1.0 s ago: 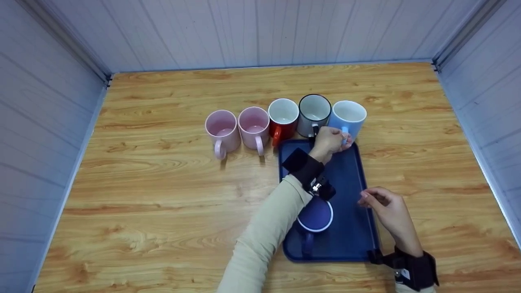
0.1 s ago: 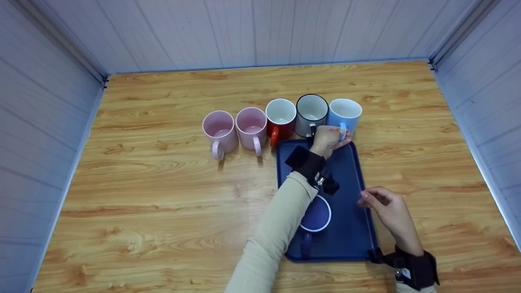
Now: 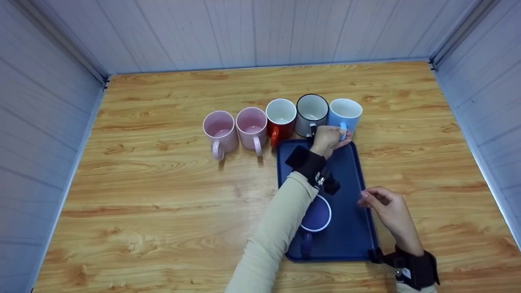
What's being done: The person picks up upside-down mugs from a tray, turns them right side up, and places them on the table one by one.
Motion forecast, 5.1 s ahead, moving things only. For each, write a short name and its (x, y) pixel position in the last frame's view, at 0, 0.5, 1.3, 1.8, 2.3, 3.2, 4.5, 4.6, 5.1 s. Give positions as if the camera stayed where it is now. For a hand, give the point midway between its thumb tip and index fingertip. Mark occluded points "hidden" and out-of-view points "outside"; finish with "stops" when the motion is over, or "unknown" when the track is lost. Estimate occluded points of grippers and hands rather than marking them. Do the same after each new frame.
left hand: (345, 130) (343, 130) (344, 129) (342, 127) (344, 122) (343, 129) (321, 192) (315, 207) (302, 245)
right hand: (359, 191) (360, 190) (360, 190) (361, 190) (361, 190) (362, 190) (345, 201) (344, 202) (341, 201)

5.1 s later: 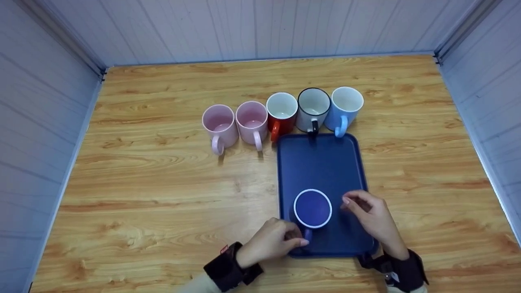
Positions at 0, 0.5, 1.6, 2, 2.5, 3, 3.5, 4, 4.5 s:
dark blue mug: (311, 215) (311, 214) (306, 200) (314, 186) (321, 174) (333, 162) (340, 153) (357, 146) (408, 126)
left hand: (302, 241) (307, 239) (293, 215) (297, 200) (302, 188) (306, 180) (315, 173) (305, 157) (266, 148)
right hand: (341, 197) (337, 199) (327, 211) (319, 214) (309, 201) (319, 190) (332, 184) (354, 175) (400, 153)

